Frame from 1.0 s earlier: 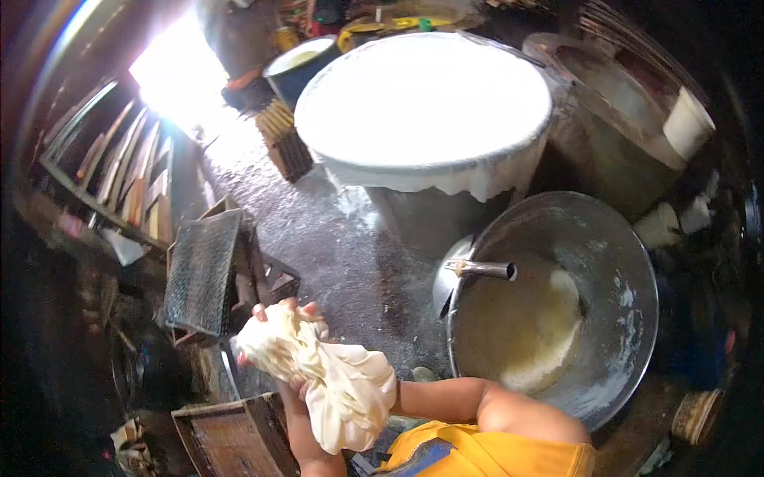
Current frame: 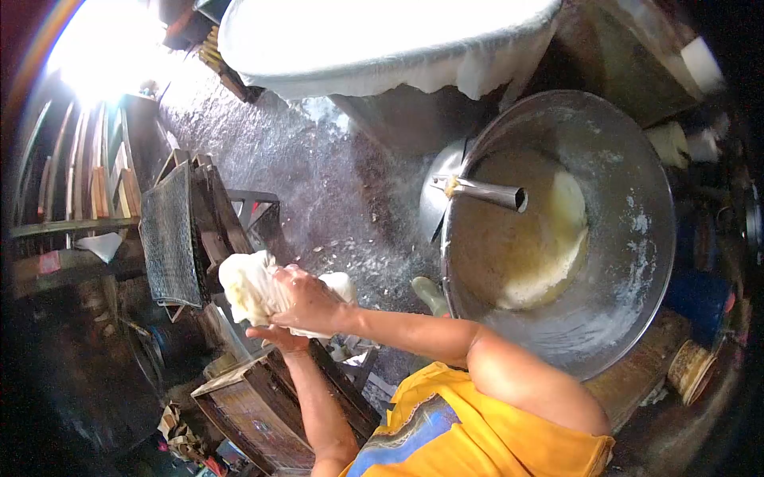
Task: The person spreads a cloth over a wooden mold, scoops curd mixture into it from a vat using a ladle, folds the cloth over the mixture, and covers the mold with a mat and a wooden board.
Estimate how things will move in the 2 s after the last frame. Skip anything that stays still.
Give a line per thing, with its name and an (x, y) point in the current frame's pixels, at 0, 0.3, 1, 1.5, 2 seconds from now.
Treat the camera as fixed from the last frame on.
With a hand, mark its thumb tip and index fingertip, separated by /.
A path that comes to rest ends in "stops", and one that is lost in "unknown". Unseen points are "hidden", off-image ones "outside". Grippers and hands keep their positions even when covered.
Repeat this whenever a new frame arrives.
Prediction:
cream-white cloth: (272, 293) (294, 310) (328, 285) (328, 310) (325, 353)
left hand: (251, 322)/(258, 277) (284, 329)/(276, 282) (335, 295)/(324, 281) (276, 335)/(288, 325) (279, 378)/(282, 367)
right hand: (272, 319)/(275, 277) (316, 278)/(306, 249) (353, 332)/(346, 314) (389, 288)/(380, 271) (314, 334)/(310, 328)

